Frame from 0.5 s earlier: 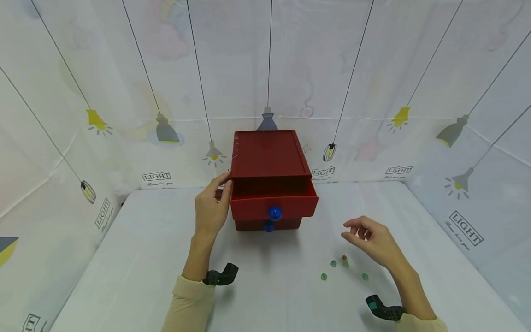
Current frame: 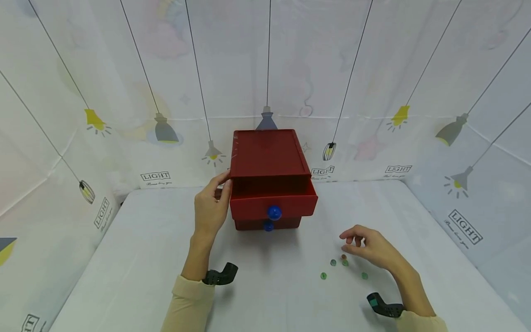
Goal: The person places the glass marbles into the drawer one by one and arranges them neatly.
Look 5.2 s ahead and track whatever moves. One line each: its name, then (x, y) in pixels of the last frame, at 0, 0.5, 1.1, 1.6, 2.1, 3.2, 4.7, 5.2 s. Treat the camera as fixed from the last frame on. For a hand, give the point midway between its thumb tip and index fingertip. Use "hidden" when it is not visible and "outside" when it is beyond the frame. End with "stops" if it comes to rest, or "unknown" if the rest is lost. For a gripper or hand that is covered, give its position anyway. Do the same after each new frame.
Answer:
red glass marble: (344, 257) (344, 257) (343, 256) (343, 256) (343, 252) (343, 245) stops
right hand: (347, 242) (350, 251) (346, 256) (347, 256) (349, 250) (348, 244) stops

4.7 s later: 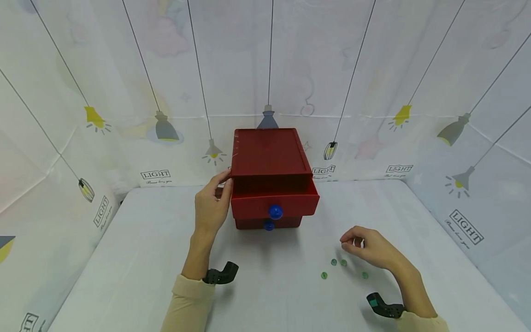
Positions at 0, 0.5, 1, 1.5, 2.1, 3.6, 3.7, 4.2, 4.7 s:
red glass marble: (343, 243) (343, 242) (343, 239) (342, 237) (342, 236) (341, 234) (342, 233) (343, 233) (343, 227)
right hand: (348, 243) (348, 241) (347, 240) (348, 238) (348, 237) (347, 236) (346, 235) (347, 236) (348, 230)

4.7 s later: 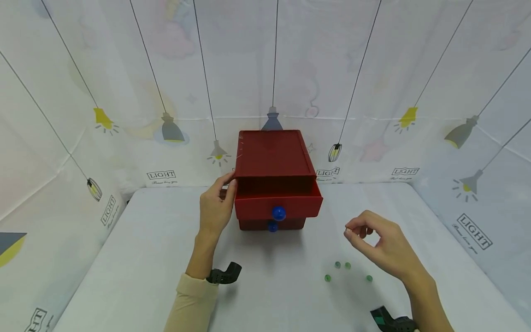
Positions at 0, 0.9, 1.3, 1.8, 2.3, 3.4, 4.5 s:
red glass marble: (347, 229) (323, 197) (320, 192) (318, 188) hidden hidden hidden
right hand: (351, 232) (330, 200) (328, 194) (324, 189) (323, 190) (333, 192) (338, 206)

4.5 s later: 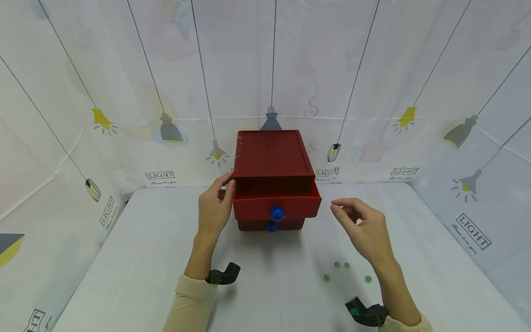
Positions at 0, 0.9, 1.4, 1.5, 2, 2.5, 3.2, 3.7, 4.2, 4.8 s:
right hand: (337, 206) (337, 209) (332, 213) (331, 214) (329, 218) (323, 222) (319, 227) (314, 230) (315, 237) (320, 250)

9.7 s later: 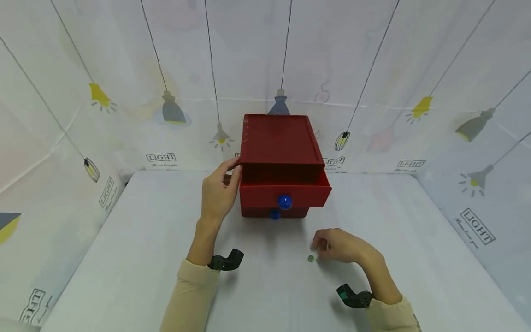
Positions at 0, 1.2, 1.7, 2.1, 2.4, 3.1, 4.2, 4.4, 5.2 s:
green glass marble: (310, 258) (318, 246) (323, 237) (325, 232) (326, 230) (327, 225) (327, 194) (327, 188) hidden
right hand: (322, 251) (323, 245) (329, 238) (331, 234) (331, 231) (332, 227) (332, 196) (332, 190) (333, 186)

